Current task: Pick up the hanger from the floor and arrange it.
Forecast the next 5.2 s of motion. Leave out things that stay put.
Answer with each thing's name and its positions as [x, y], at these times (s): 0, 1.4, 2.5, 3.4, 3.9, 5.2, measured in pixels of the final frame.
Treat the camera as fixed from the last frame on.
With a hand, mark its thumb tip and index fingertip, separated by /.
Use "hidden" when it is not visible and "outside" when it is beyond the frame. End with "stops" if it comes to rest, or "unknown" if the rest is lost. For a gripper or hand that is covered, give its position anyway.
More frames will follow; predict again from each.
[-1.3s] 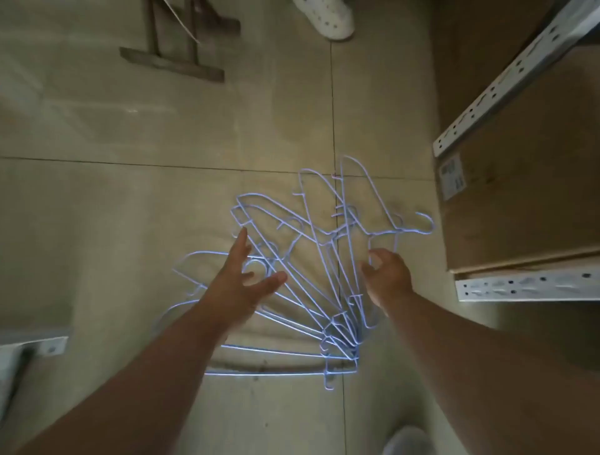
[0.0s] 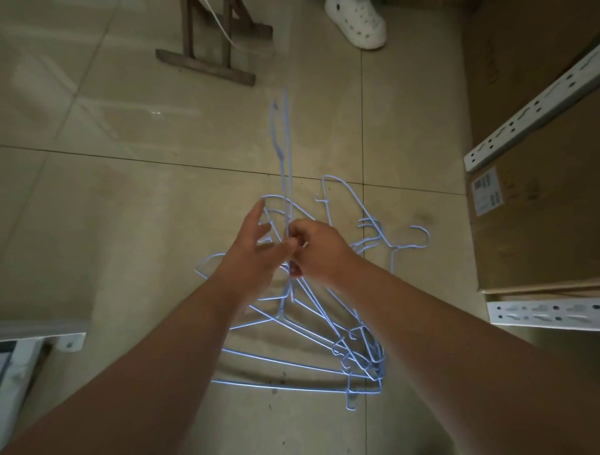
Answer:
bunch of blue wire hangers: [284, 206] [263, 277] [251, 263] [261, 268] stops
blue wire hanger: [361, 249] [370, 247] [243, 243] hidden hidden hidden
blue wire hanger: [328, 286] [328, 286] [328, 286] [328, 286] [327, 265] [238, 288]
left hand: [298, 241]/[261, 197] [266, 246]/[256, 217] [262, 235]/[256, 205] [249, 235]/[264, 215] [253, 237]/[269, 220] [258, 234]/[255, 210]
right hand: [286, 247]/[290, 250] [378, 295]/[379, 290] [259, 305]/[263, 293] [380, 301]/[398, 294] [364, 293]/[365, 298] [266, 290]/[260, 286]

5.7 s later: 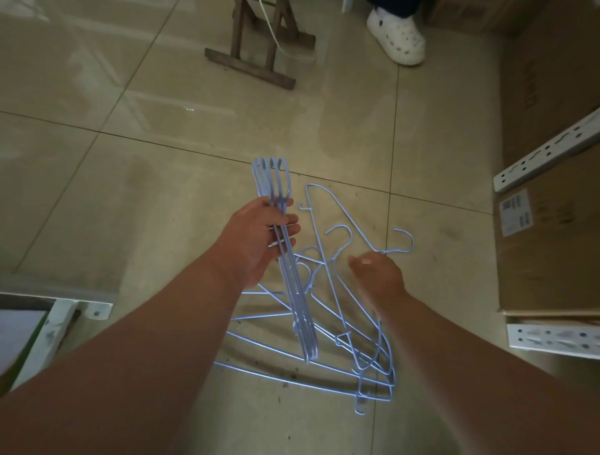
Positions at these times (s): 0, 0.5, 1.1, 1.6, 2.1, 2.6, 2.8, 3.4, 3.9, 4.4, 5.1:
bunch of blue wire hangers: [286, 258] [282, 256] [279, 262] [286, 260] [282, 261] [278, 275] [271, 265] [275, 271] [278, 274] [282, 264] [279, 260]
blue wire hanger: [347, 267] [353, 268] [311, 239] [282, 246] [283, 247] [297, 233] [297, 251] [281, 254] [284, 255] [297, 253] [273, 255]
left hand: [285, 221]/[296, 207] [281, 221]/[294, 205] [275, 237]/[282, 198] [277, 237]/[286, 196] [283, 233]/[290, 194] [286, 244]/[302, 218] [285, 245]/[293, 212] [290, 224]/[287, 212] [293, 231]/[301, 221] [284, 222]/[285, 213] [281, 211]/[281, 209]
right hand: [350, 259]/[353, 271] [370, 313]/[376, 307] [310, 281]/[318, 222] [294, 275]/[282, 241] [295, 264]/[288, 250] [305, 243]/[302, 238] [300, 260]/[297, 253] [290, 275]/[290, 269] [295, 269]/[295, 269] [300, 269]/[301, 266] [287, 274]/[286, 270]

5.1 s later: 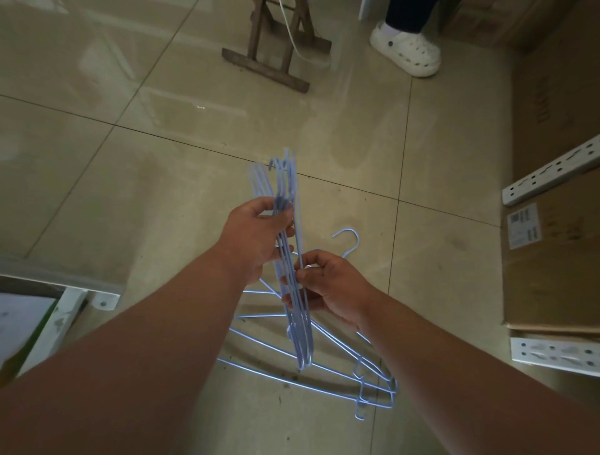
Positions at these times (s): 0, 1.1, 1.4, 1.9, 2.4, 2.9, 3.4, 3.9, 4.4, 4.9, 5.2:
bunch of blue wire hangers: [289, 261] [292, 264] [291, 262] [286, 266] [267, 260] [272, 253] [279, 256] [280, 263] [284, 267] [272, 265] [270, 264]
blue wire hanger: [328, 310] [328, 310] [328, 310] [328, 310] [325, 304] [331, 237] [287, 273] hidden hidden hidden hidden
blue wire hanger: [294, 354] [294, 354] [294, 354] [294, 354] [294, 354] [294, 354] [294, 354] [294, 354] [294, 354] [294, 354] [304, 342]
left hand: [294, 212]/[294, 210] [298, 215]/[297, 212] [288, 213]/[283, 205] [288, 225]/[293, 213] [276, 225]/[280, 210] [278, 220]/[281, 204] [283, 221]/[277, 194] [282, 226]/[288, 209] [288, 233]/[296, 212] [274, 224]/[283, 211] [270, 220]/[278, 210]
right hand: [295, 275]/[295, 271] [303, 264]/[298, 264] [298, 278]/[285, 275] [325, 281]/[328, 295] [373, 331]/[370, 327] [326, 285]/[327, 270] [295, 307]/[281, 289] [283, 300]/[278, 295] [279, 296]/[276, 291] [340, 340]/[352, 329] [344, 334]/[351, 333]

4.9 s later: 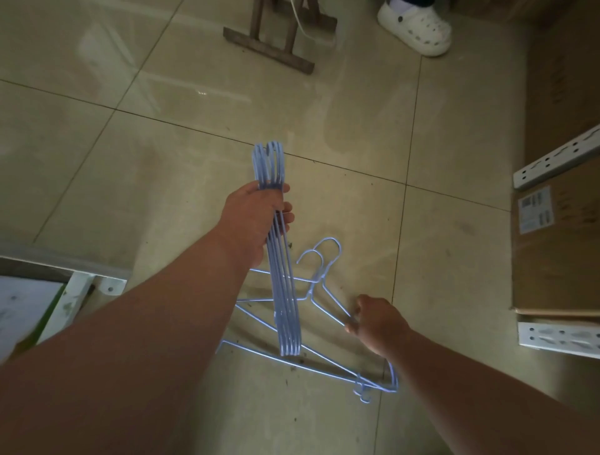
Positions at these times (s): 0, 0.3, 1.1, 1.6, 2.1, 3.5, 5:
bunch of blue wire hangers: [278, 249] [276, 247] [281, 241] [284, 244] [293, 247] [289, 245] hidden
blue wire hanger: [307, 317] [318, 308] [324, 221] [301, 248] hidden hidden hidden
blue wire hanger: [302, 338] [311, 325] [334, 294] [334, 294] [334, 294] [305, 247] hidden
left hand: [280, 207]/[290, 194] [276, 203]/[284, 193] [288, 201]/[290, 185] [299, 201]/[297, 189] [301, 199]/[302, 188] [301, 202]/[295, 181] unknown
right hand: [346, 325]/[358, 314] [351, 319]/[357, 318] [322, 247]/[319, 210] [298, 266]/[289, 246] [289, 273]/[286, 264] [312, 271]/[295, 251] unknown

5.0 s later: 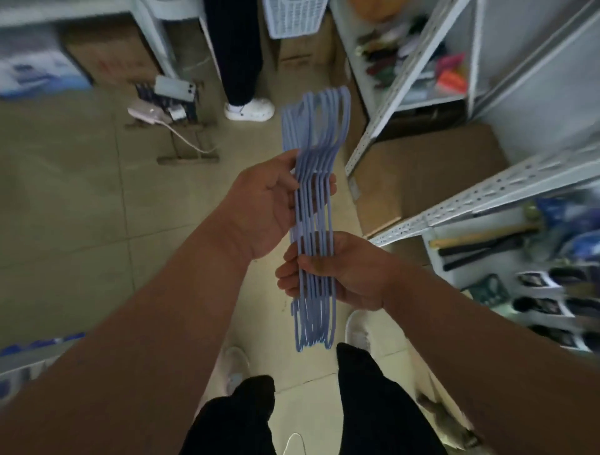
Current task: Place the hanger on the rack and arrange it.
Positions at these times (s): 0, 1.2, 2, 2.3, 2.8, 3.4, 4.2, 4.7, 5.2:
bunch of blue wire hangers: [314, 216] hidden outside outside outside outside outside outside outside

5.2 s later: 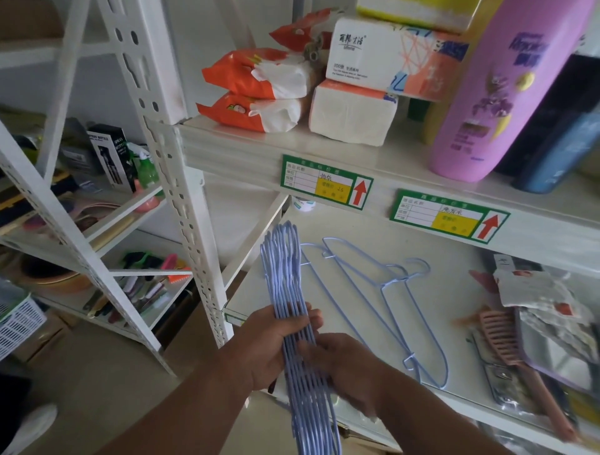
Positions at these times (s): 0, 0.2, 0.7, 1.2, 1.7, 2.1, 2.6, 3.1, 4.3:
bunch of blue wire hangers: [298, 338] [293, 337] [293, 338] [292, 337] [293, 339] [289, 342] [287, 342] [283, 340] [282, 343]
blue wire hanger: [392, 298] [392, 298] [392, 304] [368, 300] [315, 330] [310, 303] [303, 300] [307, 330] hidden
left hand: [307, 321]/[313, 314] [307, 325]/[310, 312] [307, 329]/[307, 319] [304, 332]/[306, 322] [305, 338]/[309, 326] [302, 337]/[305, 321] [298, 335]/[301, 321] [294, 335]/[299, 323] [294, 320]/[294, 312]
right hand: [297, 341]/[292, 361] [370, 315]/[378, 311] [423, 344]/[427, 346] [372, 322]/[377, 325] [328, 370]/[332, 374] [320, 363]/[324, 367] [321, 366]/[320, 368] [323, 368]/[319, 374] [326, 339]/[337, 347]

